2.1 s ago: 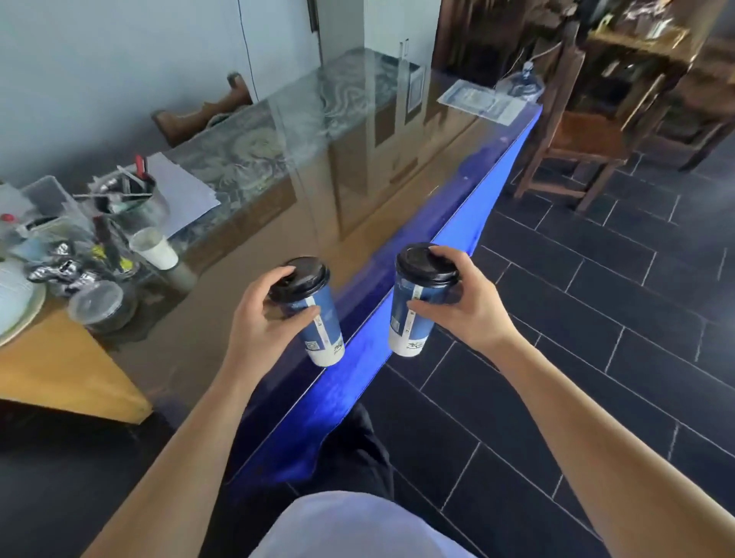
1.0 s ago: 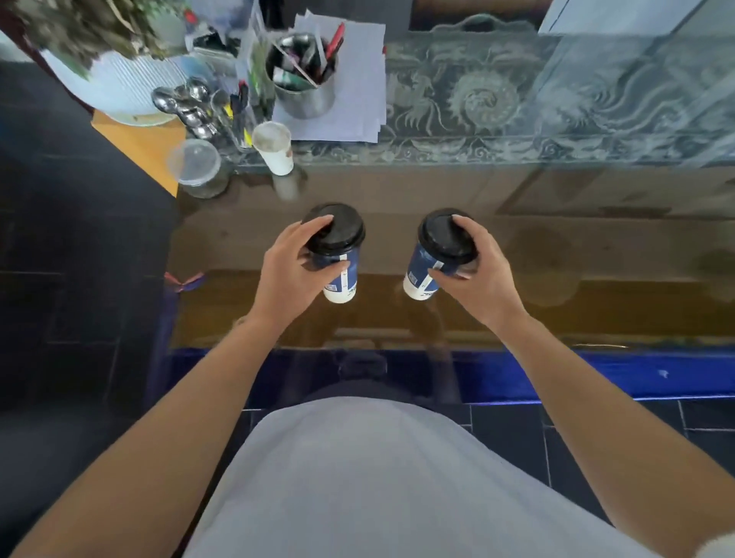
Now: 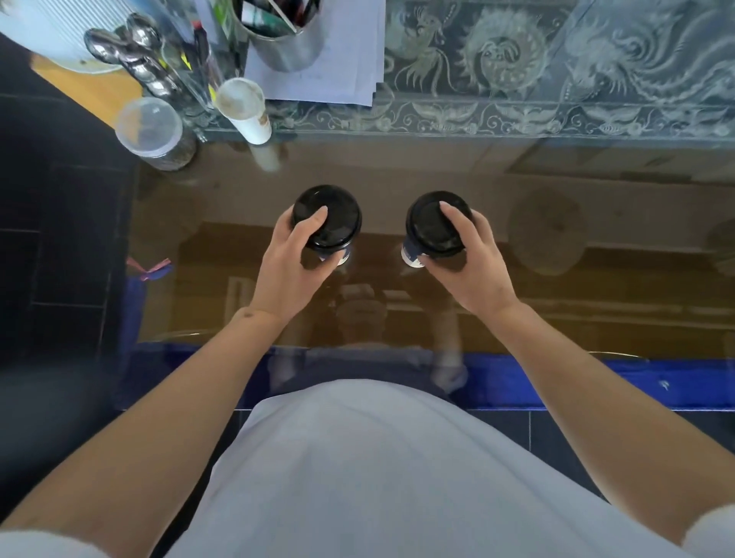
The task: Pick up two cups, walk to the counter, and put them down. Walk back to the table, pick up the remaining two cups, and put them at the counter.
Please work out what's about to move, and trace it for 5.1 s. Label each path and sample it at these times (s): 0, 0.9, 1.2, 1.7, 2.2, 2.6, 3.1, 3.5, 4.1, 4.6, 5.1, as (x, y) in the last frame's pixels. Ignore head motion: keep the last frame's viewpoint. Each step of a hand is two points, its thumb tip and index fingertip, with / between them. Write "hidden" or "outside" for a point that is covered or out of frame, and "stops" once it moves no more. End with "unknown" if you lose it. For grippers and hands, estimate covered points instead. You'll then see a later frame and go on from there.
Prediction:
left hand: (337, 257)/(325, 213) (317, 275)/(278, 218) (138, 351)/(44, 309) outside outside outside outside outside outside outside outside
right hand: (424, 260)/(443, 208) (394, 263)/(403, 214) (161, 319)/(127, 266) outside outside outside outside outside outside outside outside

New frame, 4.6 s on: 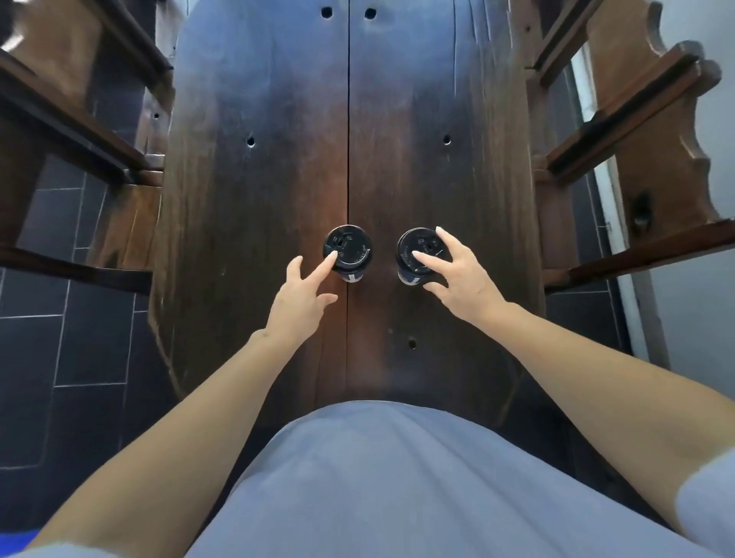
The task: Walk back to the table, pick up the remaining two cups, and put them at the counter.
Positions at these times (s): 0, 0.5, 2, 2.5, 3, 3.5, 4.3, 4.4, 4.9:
blue paper cup with black lid: (348, 253) (349, 233) (352, 238) (398, 240) (424, 251) (155, 332) outside outside outside
blue paper cup with black lid: (418, 254) (416, 237) (411, 233) (467, 233) (496, 250) (235, 298) outside outside outside
left hand: (331, 293)/(327, 250) (344, 256)/(337, 220) (348, 214)/(321, 164) (393, 209)/(362, 139) (420, 216)/(397, 149) (113, 299)/(25, 244) outside outside outside
right hand: (429, 288)/(420, 257) (419, 260)/(420, 221) (407, 222)/(423, 146) (467, 208)/(496, 112) (507, 225)/(524, 141) (207, 283)/(189, 189) outside outside outside

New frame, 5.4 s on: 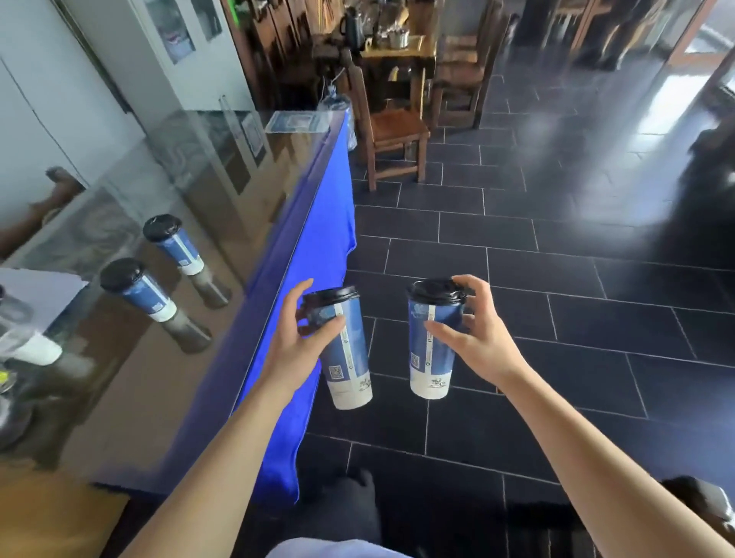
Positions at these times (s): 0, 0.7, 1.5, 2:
blue paper cup with black lid: (341, 346) (258, 208) (211, 178) (200, 180)
blue paper cup with black lid: (434, 337) (320, 192) (237, 154) (219, 152)
left hand: (342, 318)/(318, 282) (257, 204)/(242, 184) (220, 182)/(193, 171) (215, 185)/(191, 176)
right hand: (430, 326)/(451, 282) (316, 191)/(319, 162) (243, 158)/(221, 143) (229, 159)/(209, 145)

